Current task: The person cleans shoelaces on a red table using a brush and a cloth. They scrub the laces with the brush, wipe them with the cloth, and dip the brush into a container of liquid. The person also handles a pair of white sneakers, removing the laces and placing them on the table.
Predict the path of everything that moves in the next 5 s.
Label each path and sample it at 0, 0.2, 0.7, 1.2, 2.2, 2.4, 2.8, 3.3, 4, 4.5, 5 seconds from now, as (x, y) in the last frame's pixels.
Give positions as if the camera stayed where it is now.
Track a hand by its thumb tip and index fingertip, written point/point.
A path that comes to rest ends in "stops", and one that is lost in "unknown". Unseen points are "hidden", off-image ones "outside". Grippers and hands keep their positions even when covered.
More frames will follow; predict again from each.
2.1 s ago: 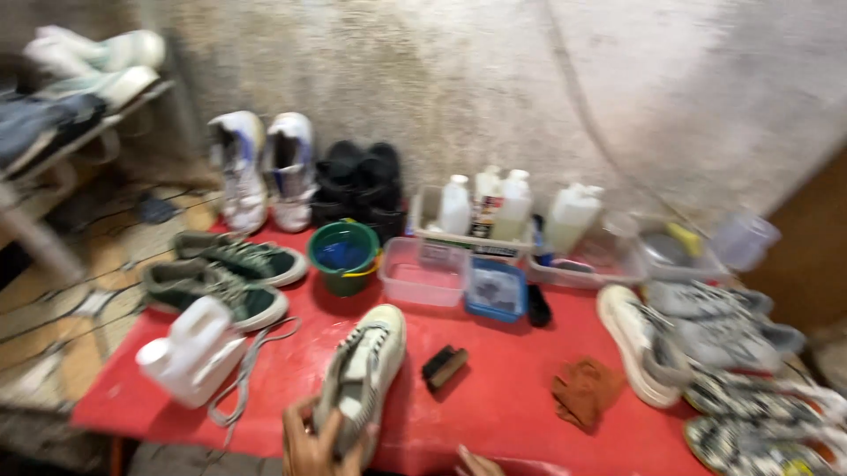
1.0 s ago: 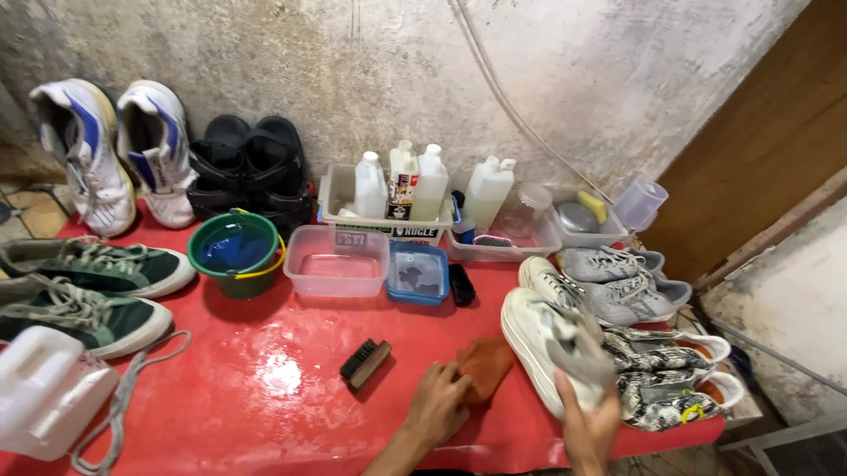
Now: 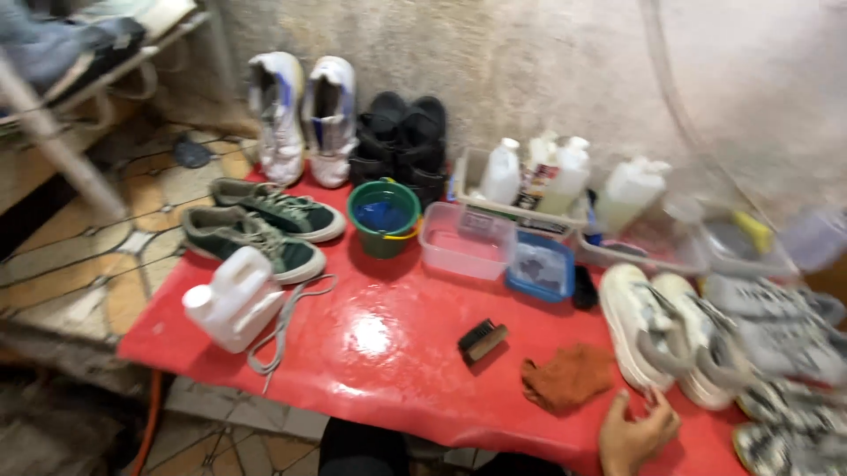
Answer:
grey shoelace: (282, 331) (282, 331) (278, 321) (303, 352) (547, 425) (515, 446) (480, 455) (470, 396) (452, 322) (459, 318) (460, 317)
wooden brush with black bristles: (482, 342) (482, 342) (482, 342) (482, 342) (482, 342) (482, 342) (482, 342) (482, 342) (478, 345) (614, 384) (651, 424)
left hand: (455, 450)/(464, 432) (377, 406)/(387, 384) (291, 329)/(298, 307) (333, 347)/(344, 329) (506, 451)/(508, 413) outside/(521, 406) (493, 450)/(501, 437) (420, 374)/(420, 370) (411, 356)/(409, 336) (425, 355)/(423, 332) (420, 351)/(419, 337)
right hand: (623, 396)/(651, 389) (620, 394)/(642, 391) (618, 396)/(633, 388) (623, 392)/(631, 386) (518, 422)/(515, 421) (497, 455)/(492, 455) (470, 467)/(460, 458) (521, 422)/(506, 413) (479, 337)/(504, 324) (600, 391)/(637, 381) (571, 380)/(585, 371)

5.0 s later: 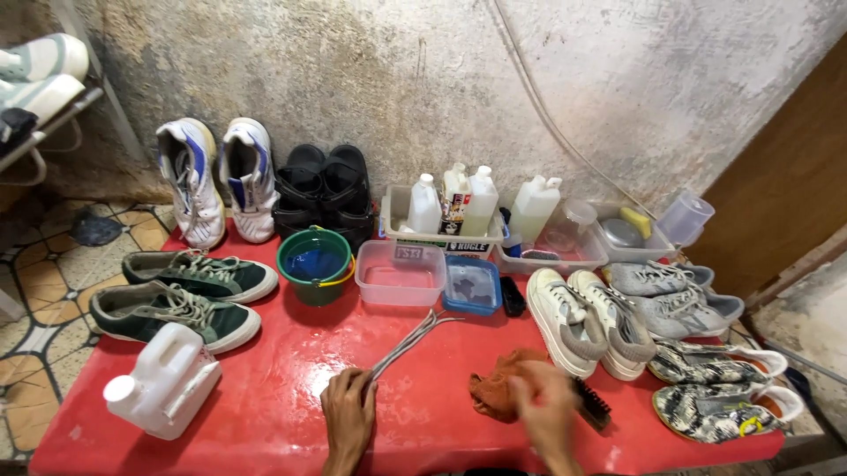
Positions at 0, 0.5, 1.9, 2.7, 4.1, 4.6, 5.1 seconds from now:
grey shoelace: (406, 344) (398, 364) (474, 262) (461, 283) (478, 250) (458, 284) (416, 371)
left hand: (374, 385)/(371, 371) (379, 389)/(379, 381) (387, 394)/(381, 387) (383, 390)/(377, 387) (383, 392)/(379, 393) (377, 387)/(376, 383) (411, 375)/(413, 364)
right hand: (513, 379)/(523, 368) (424, 350)/(423, 351) (497, 249)/(488, 243) (481, 287)/(469, 288) (494, 235)/(486, 228) (469, 276)/(458, 269) (430, 365)/(420, 354)

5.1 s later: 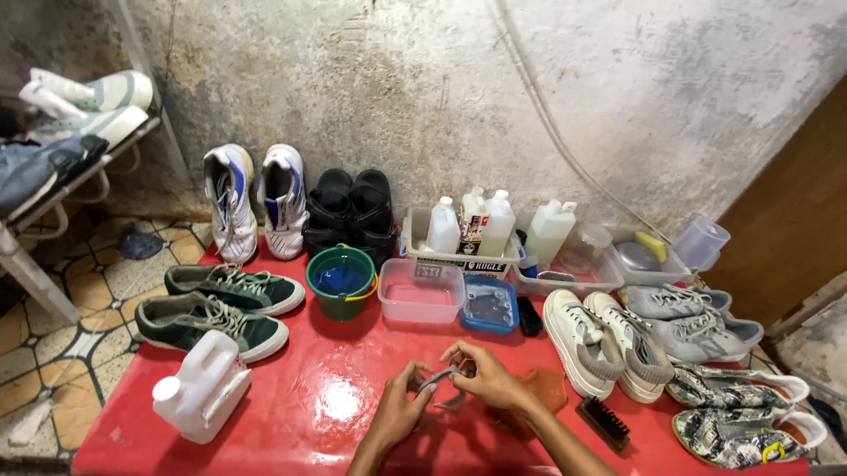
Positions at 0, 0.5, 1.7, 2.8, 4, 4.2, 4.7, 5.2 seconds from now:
grey shoelace: (438, 382) (437, 388) (435, 396) (426, 392) (420, 391) (413, 395) (425, 387) (421, 390)
wooden brush with black bristles: (603, 423) (603, 423) (501, 408) (463, 368) (457, 355) (440, 375) (462, 358) (456, 359)
left hand: (433, 386)/(434, 375) (405, 412)/(402, 418) (411, 419)/(407, 414) (407, 415)/(396, 418) stops
right hand: (451, 376)/(441, 365) (472, 375)/(461, 373) (500, 423)/(502, 392) (444, 381)/(446, 358) (432, 368)/(440, 349) (423, 391)/(419, 370) (442, 369)/(443, 352) (435, 367)/(435, 351)

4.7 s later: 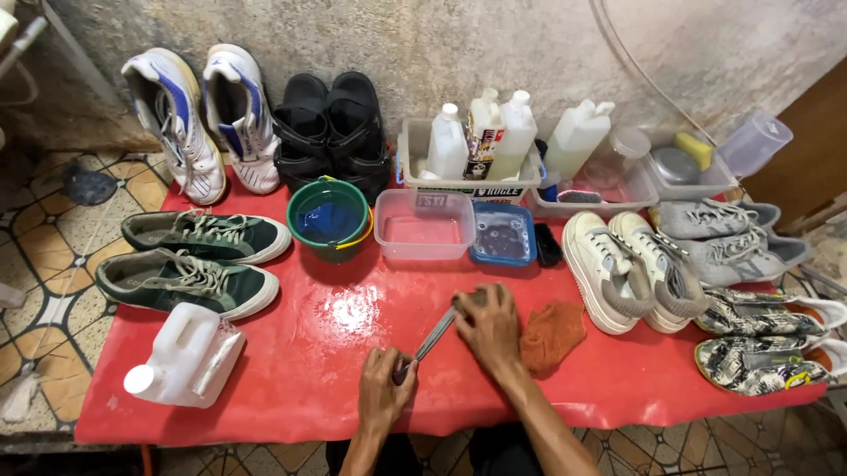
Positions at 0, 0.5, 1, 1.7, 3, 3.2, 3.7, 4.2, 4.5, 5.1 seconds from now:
grey shoelace: (434, 336) (430, 339) (415, 359) (439, 332) (432, 340) (429, 341) (435, 335) (441, 329) (439, 323) (427, 331)
wooden brush with black bristles: (474, 303) (468, 306) (443, 325) (490, 300) (474, 305) (461, 314) (473, 319) (497, 310) (442, 346) (456, 322)
right hand: (452, 315)/(452, 297) (445, 315)/(445, 298) (425, 338)/(424, 324) (463, 309)/(462, 299) (446, 311)/(453, 304) (443, 326)/(442, 313) (454, 330)/(451, 313) (474, 319)/(474, 307) (430, 360)/(426, 343) (435, 336)/(434, 319)

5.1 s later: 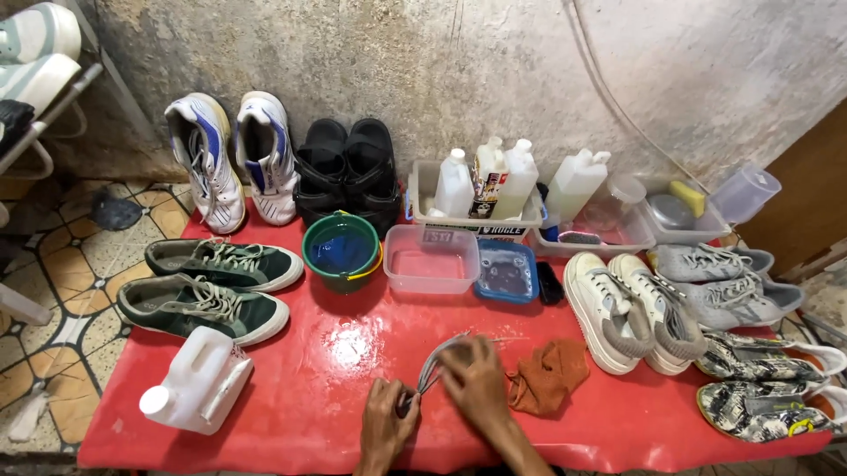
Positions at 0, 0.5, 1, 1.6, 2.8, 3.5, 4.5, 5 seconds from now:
grey shoelace: (431, 365) (440, 360) (440, 363) (434, 361) (422, 383) (433, 370) (433, 369) (441, 365)
wooden brush with black bristles: (461, 357) (488, 333) (514, 332) (449, 369) (446, 347) (467, 332) (467, 341) (480, 331)
right hand: (440, 371)/(439, 353) (468, 343)/(469, 332) (488, 338)/(488, 328) (436, 380)/(435, 365) (424, 372)/(424, 360) (442, 348)/(443, 335) (443, 356)/(443, 343) (453, 345)/(453, 333)

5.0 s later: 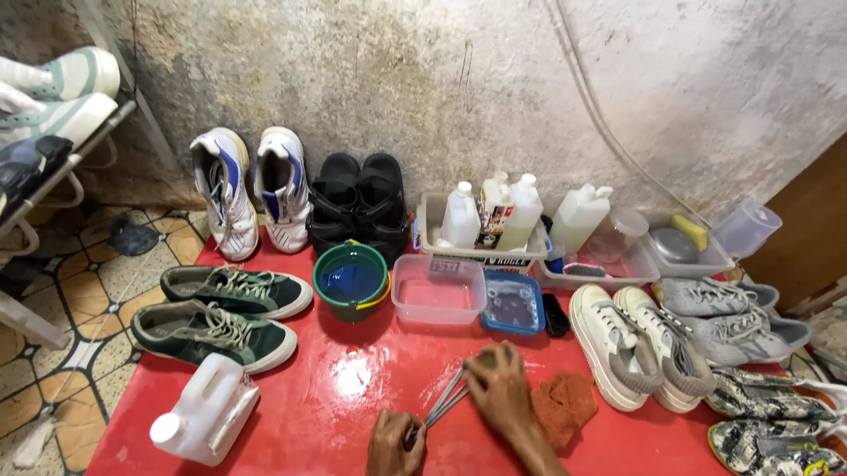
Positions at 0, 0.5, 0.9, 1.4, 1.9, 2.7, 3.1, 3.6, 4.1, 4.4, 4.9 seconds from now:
grey shoelace: (446, 397) (433, 411) (452, 391) (454, 392) (452, 393) (449, 394) (446, 397) (439, 403) (432, 413) (447, 390) (441, 397)
wooden brush with black bristles: (486, 362) (452, 400) (535, 362) (547, 373) (547, 373) (536, 371) (487, 386) (477, 371) (464, 386) (512, 361) (473, 379)
left hand: (422, 428)/(414, 431) (423, 427)/(415, 432) (421, 428)/(413, 431) (432, 430)/(429, 421) (433, 431)/(429, 425) (427, 429)/(424, 424) (428, 427)/(419, 425) (426, 426)/(416, 431) stops
right hand: (459, 377)/(459, 364) (437, 415)/(435, 401) (511, 368)/(522, 341) (492, 374)/(489, 368) (482, 373)/(481, 365) (513, 384)/(536, 361) (469, 404)/(489, 369) (454, 385)/(463, 357) (442, 406)/(443, 378) (485, 373)/(489, 354) (447, 399)/(451, 378)

